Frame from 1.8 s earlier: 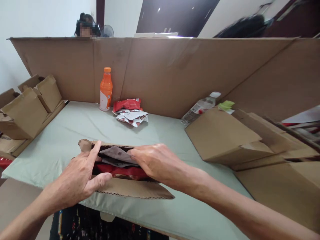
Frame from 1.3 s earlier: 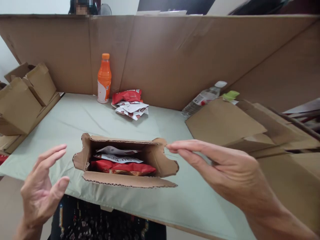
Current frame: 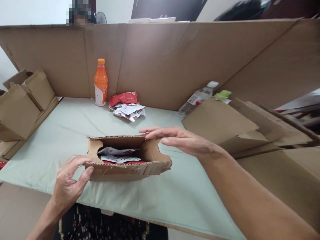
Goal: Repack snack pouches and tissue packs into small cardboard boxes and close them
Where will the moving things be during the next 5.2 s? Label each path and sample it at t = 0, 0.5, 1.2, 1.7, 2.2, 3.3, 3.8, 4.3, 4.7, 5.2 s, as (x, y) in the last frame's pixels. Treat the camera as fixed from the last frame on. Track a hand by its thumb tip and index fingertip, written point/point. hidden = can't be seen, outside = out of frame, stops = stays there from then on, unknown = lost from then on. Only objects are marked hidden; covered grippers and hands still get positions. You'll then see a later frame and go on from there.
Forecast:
small taped cardboard box: (127, 160) (125, 164) (121, 159) (118, 158) (127, 160) hidden hidden (260, 168) stops
small taped cardboard box: (16, 113) (16, 113) (16, 113) (16, 113) (16, 113) (16, 113) (16, 113) (54, 153) (123, 157) (119, 157)
left hand: (89, 166)/(92, 163) (87, 184)/(97, 185) (93, 159)/(92, 145) (92, 158)/(98, 153) (106, 153)/(112, 149) (91, 179)/(96, 169) (2, 125)/outside (30, 160)/(29, 152) (93, 181)/(106, 182) (102, 154)/(114, 159)
right hand: (155, 142)/(144, 140) (148, 150)/(137, 139) (155, 153)/(139, 152) (136, 177)/(121, 149) (150, 190)/(133, 161) unknown

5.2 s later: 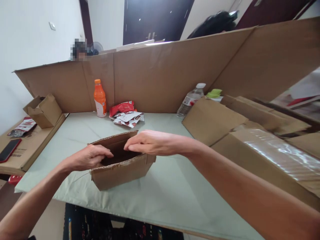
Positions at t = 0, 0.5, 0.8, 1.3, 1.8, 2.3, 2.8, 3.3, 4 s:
small taped cardboard box: (122, 161) (124, 168) (126, 175) (128, 173) (130, 170) stops
red snack pouch: (122, 107) (122, 107) (122, 107) (117, 108) (118, 97) (99, 117) (98, 119) (82, 118) hidden
left hand: (104, 157)/(114, 161) (91, 170)/(93, 170) (85, 172)/(91, 164) unknown
right hand: (130, 148)/(128, 157) (150, 157)/(148, 155) (156, 160)/(148, 157) (123, 108)/(122, 110) (118, 94)/(118, 96) (98, 112)/(100, 116) (101, 130)/(102, 122) (104, 131)/(99, 120) unknown

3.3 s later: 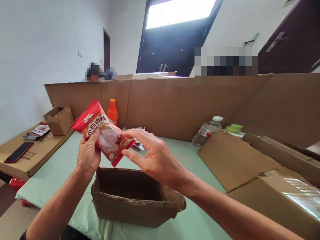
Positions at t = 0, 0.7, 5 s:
small taped cardboard box: (134, 197) (134, 197) (153, 208)
red snack pouch: (102, 132) hidden (132, 210)
left hand: (103, 127)/(96, 125) (137, 209)/(142, 180) (97, 209)/(105, 206)

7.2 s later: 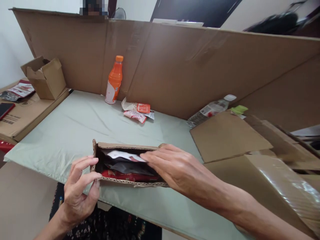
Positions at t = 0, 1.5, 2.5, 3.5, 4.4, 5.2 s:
small taped cardboard box: (130, 165) (138, 162) (134, 163) (123, 159) (200, 128) (204, 127)
left hand: (93, 177)/(102, 177) (93, 177)/(98, 166) (101, 172)/(107, 169) (99, 161)/(104, 154) (120, 170)/(123, 166) (97, 161)/(99, 151)
right hand: (156, 158)/(142, 160) (132, 156)/(117, 154) (162, 164)/(154, 157) (142, 185)/(127, 157) (201, 129)/(212, 120) (136, 155)/(133, 149)

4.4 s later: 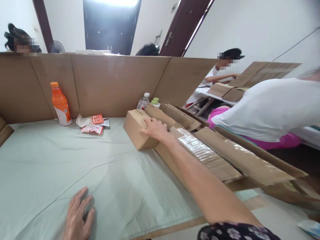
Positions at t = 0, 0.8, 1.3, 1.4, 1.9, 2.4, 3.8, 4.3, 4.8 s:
small cardboard box: outside outside outside outside (10, 150) (89, 188) hidden (97, 167) (85, 175)
white and orange nut pouch: (90, 120) (90, 120) (90, 120) (90, 120) (90, 120) (90, 120) (86, 122) (113, 118) (147, 220)
left hand: (89, 207)/(92, 199) (60, 211)/(61, 196) outside outside outside (29, 232)/(25, 206) unknown
right hand: (140, 130)/(144, 121) (105, 176)/(102, 169) unknown

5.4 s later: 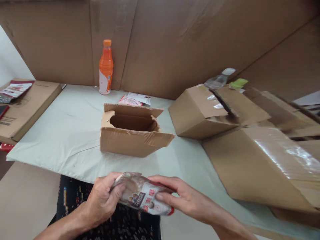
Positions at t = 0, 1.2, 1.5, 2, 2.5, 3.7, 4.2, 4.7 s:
small cardboard box: (133, 131) (132, 130) (136, 136) (137, 133) (139, 136) (145, 137) (141, 139) (142, 138)
white and orange nut pouch: (142, 195) (179, 89) (137, 112) (124, 134) hidden (142, 149) stops
pink snack pouch: (130, 101) (130, 101) (130, 101) (130, 101) (130, 101) (189, 64) (134, 135) (134, 136)
left hand: (124, 184)/(131, 182) (114, 131)/(119, 132) (111, 148)/(114, 149) (107, 138)/(109, 144) (110, 141)/(112, 140) (121, 148)/(119, 149) (115, 145)/(118, 148) (117, 151)/(121, 149)
right hand: (152, 193)/(140, 185) (197, 88)/(187, 91) (141, 103)/(143, 116) (133, 130)/(130, 134) (126, 140)/(127, 148) (190, 72)/(187, 72) (146, 130)/(140, 137) (150, 133)/(138, 138)

